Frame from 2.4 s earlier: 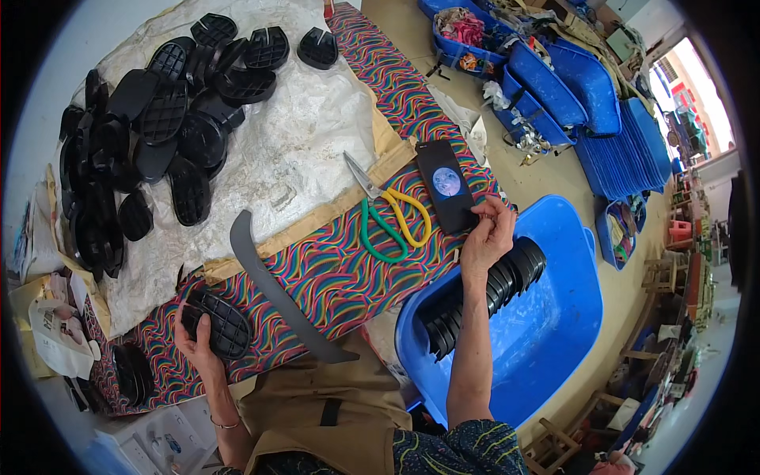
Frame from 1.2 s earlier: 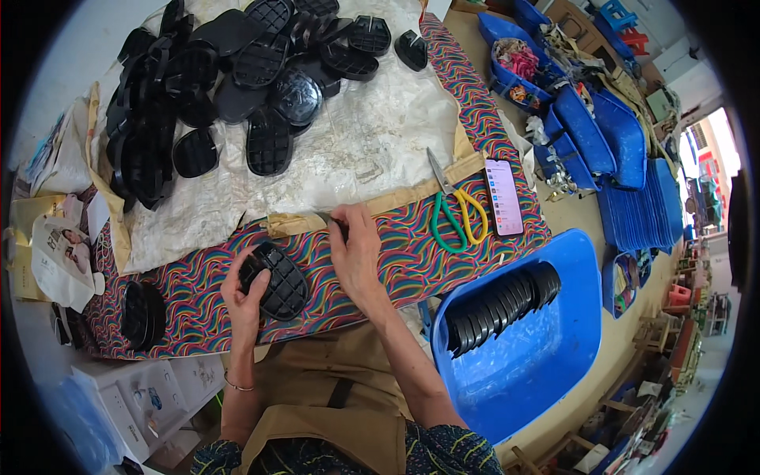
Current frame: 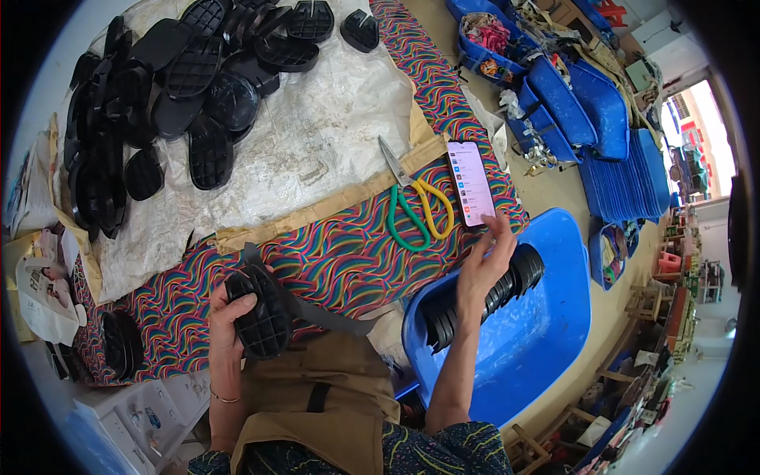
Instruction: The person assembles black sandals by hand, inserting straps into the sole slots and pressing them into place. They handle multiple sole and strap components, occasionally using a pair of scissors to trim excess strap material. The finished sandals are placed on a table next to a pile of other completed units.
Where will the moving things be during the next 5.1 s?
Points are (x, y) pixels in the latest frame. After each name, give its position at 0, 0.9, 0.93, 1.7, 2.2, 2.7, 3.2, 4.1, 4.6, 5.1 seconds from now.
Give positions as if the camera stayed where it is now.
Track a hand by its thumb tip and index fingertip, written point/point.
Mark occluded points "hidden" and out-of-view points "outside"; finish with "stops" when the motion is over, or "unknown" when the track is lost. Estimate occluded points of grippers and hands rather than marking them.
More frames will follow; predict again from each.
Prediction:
black plastic heel block with grid underside: (259, 313) (260, 311) (260, 311) (263, 327) (293, 320) (308, 321) (311, 326) (295, 317) (286, 304) (247, 318)
curved black leather strip: (299, 309) (299, 309) (299, 309) (303, 318) (348, 265) (359, 280) (362, 285) (358, 298) (339, 305) (268, 307)
left hand: (254, 301)/(258, 274) (255, 298)/(259, 272) (256, 299)/(259, 272) (260, 314)/(269, 288) (288, 304)/(286, 274) (304, 302)/(306, 272) (304, 309)/(311, 280) (281, 295)/(276, 263) (266, 295)/(249, 267) (180, 322)/(215, 308)
right hand: (488, 237)/(497, 215) (492, 242)/(503, 210) (492, 242)/(503, 211) (293, 301)/(278, 290) (342, 278)/(336, 282) (344, 293)/(336, 264) (350, 304)/(343, 273) (357, 326)/(348, 310) (328, 307)/(322, 288) (310, 317)/(284, 290)

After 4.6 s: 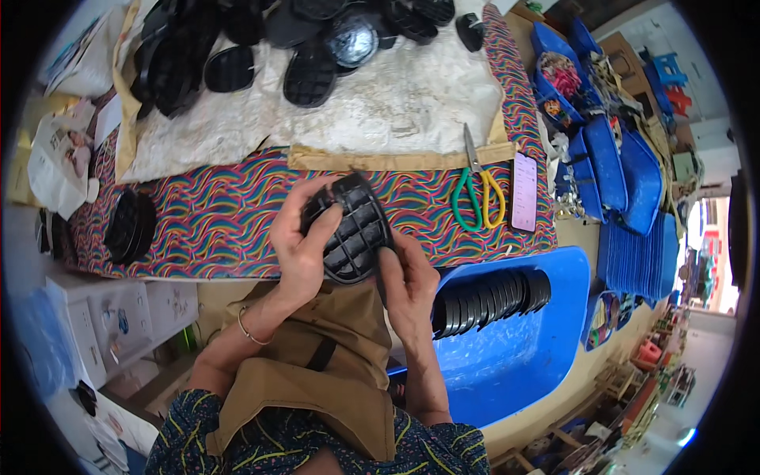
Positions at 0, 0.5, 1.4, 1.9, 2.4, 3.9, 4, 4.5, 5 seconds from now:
black plastic heel block with grid underside: (349, 230) (310, 229) (319, 225) (328, 228) stops
curved black leather strip: (385, 255) (329, 229) (335, 229) (371, 241) stops
left hand: (339, 213)/(333, 182) (245, 204)/(275, 211) (300, 222)/(304, 188) (335, 236)/(338, 206) (334, 235)/(335, 203) (333, 236)/(337, 205) (335, 234)/(340, 201) (339, 234)/(345, 207) (333, 232)/(340, 211)
right hand: (385, 249)/(383, 230) (362, 253)/(358, 215) (352, 250)/(343, 217) (468, 227)/(482, 202) (541, 211)/(550, 181) (547, 212)/(555, 187) (512, 217)/(518, 197) (378, 232)/(375, 231) (390, 242)/(391, 249)

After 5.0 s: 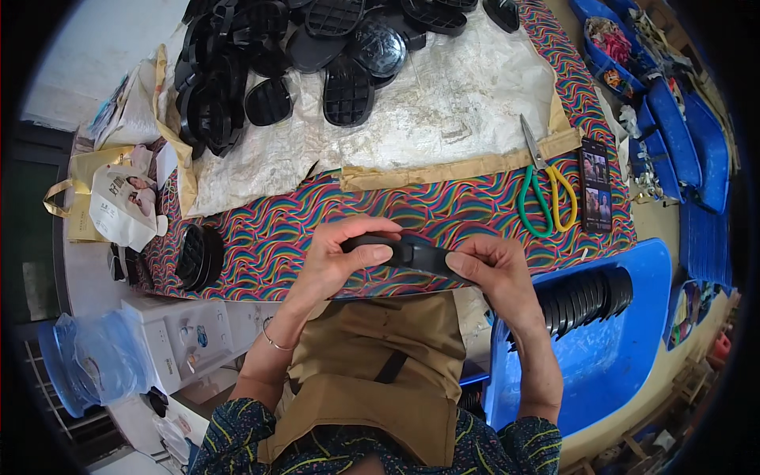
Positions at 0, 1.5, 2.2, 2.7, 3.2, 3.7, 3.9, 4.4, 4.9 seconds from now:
black plastic heel block with grid underside: (384, 249) (402, 250) (393, 248) (403, 253) (401, 254) (408, 256) (415, 255) (381, 269) (387, 266)
curved black leather strip: (427, 256) (414, 251) (403, 248) (411, 259) (407, 259) (416, 256) (424, 254) (419, 257) (419, 247)
left hand: (388, 254)/(396, 231) (390, 272)/(416, 228) (363, 265)/(402, 218) (367, 267)/(420, 240) (362, 261)/(420, 240) (366, 258)/(405, 248) (374, 251)/(384, 240) (365, 252)/(357, 225) (381, 246)/(376, 218)
right hand: (450, 260)/(452, 267) (422, 250)/(423, 259) (418, 248)/(420, 258) (416, 254)/(417, 256) (414, 248)/(417, 256) (440, 254)/(441, 265) (463, 252)/(457, 251) (455, 278)/(454, 266) (549, 251)/(555, 237)

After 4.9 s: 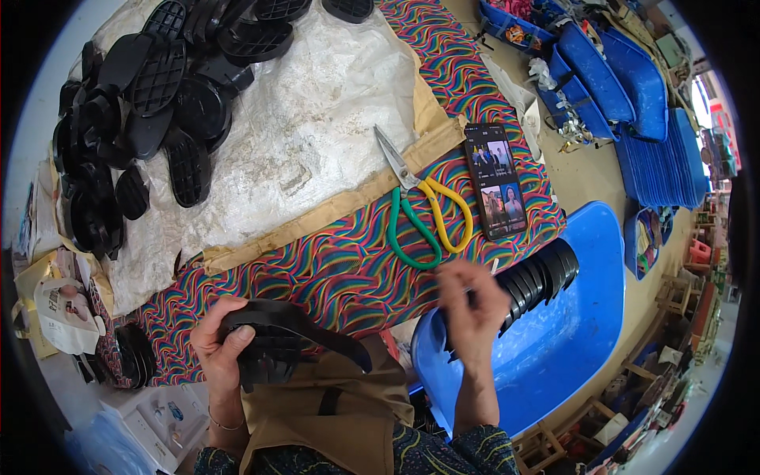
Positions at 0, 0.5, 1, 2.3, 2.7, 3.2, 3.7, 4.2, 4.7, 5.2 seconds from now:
black plastic heel block with grid underside: (264, 347) (279, 345) (279, 344) (259, 447) (236, 458) (229, 435) (225, 429) (217, 423) (251, 379) (256, 374)
curved black leather strip: (291, 318) (302, 316) (302, 315) (282, 425) (250, 438) (235, 398) (227, 382) (221, 361) (224, 335) (229, 334)
left hand: (251, 330)/(241, 301) (271, 326)/(261, 297) (272, 326)/(261, 297) (255, 435)/(247, 414) (228, 444)/(211, 421) (211, 420)/(199, 385) (208, 413)/(188, 379) (204, 409)/(181, 381) (214, 379)/(194, 350) (221, 376)/(198, 349)
right hand: (443, 282)/(447, 266) (509, 187)/(516, 152) (506, 189)/(512, 152) (339, 422)/(340, 415) (304, 446)/(303, 424) (285, 433)/(291, 421) (277, 410)/(272, 390) (312, 380)/(285, 368) (306, 379)/(295, 363) (302, 385)/(291, 360)

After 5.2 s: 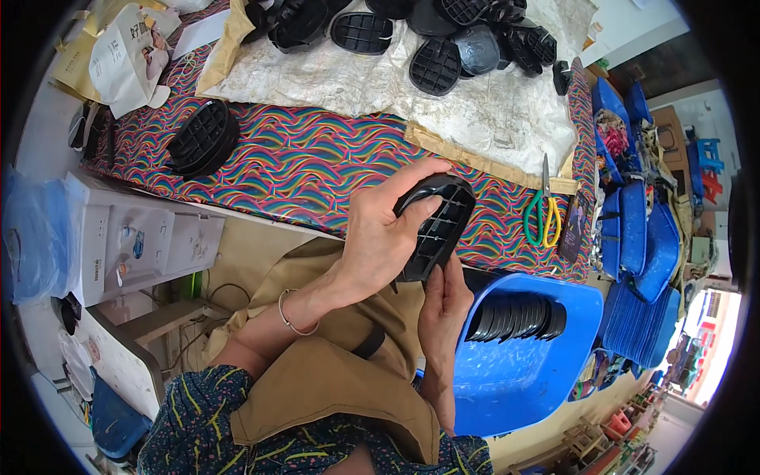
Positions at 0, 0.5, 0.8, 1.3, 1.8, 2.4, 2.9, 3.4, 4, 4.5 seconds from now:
black plastic heel block with grid underside: (432, 229) (449, 242) (462, 254) (443, 238) (431, 244) (468, 253) (480, 251) (480, 249) (458, 260) (434, 248)
curved black leather strip: (451, 183) (469, 209) (484, 241) (455, 223) (452, 198) (471, 200) (481, 200) (494, 201) (484, 213) (454, 202)
left hand: (436, 204)/(445, 169) (445, 227)/(454, 195) (442, 249)/(459, 221) (425, 238)/(428, 202) (434, 224)/(436, 185) (459, 256)/(477, 190) (422, 209)/(457, 210) (438, 238)/(448, 220) (451, 221)/(458, 201) (440, 249)/(458, 191)
right hand: (437, 266)/(439, 242) (429, 285)/(437, 248) (435, 288)/(448, 247) (444, 265)/(436, 246) (471, 252)/(456, 234) (508, 243)/(490, 223) (527, 250)/(512, 226) (526, 252)/(513, 232) (501, 255)/(489, 235) (481, 255)/(461, 238)

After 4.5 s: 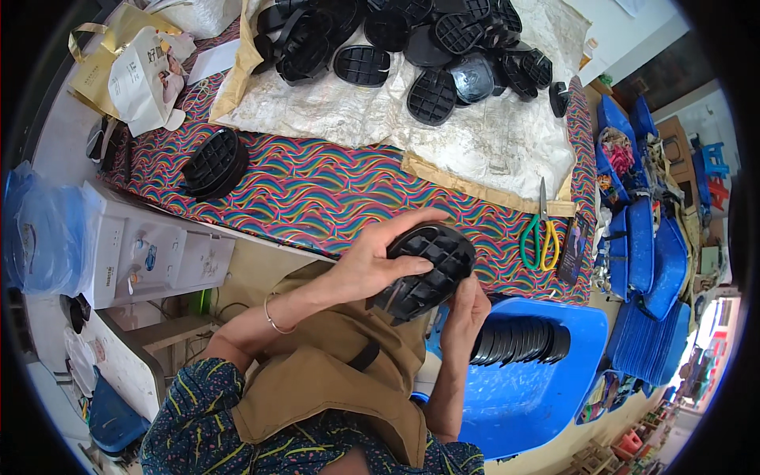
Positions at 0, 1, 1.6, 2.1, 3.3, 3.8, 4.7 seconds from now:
black plastic heel block with grid underside: (425, 272) (402, 285) (426, 250) (423, 247) (420, 241) (429, 232) (430, 226)
curved black leather strip: (444, 228) (429, 240) (433, 229) (431, 242) (425, 235) (432, 221) (436, 219)
left hand: (428, 273)/(446, 218) (413, 280)/(445, 219) (423, 253)/(427, 223) (411, 250)/(434, 227) (414, 245)/(419, 217) (415, 226)/(416, 207) (413, 229)/(422, 201)
right hand: (471, 278)/(454, 263) (459, 271)/(451, 249) (453, 253)/(470, 223) (450, 261)/(459, 239) (424, 252)/(434, 225) (430, 234)/(439, 213) (465, 235)/(459, 218)

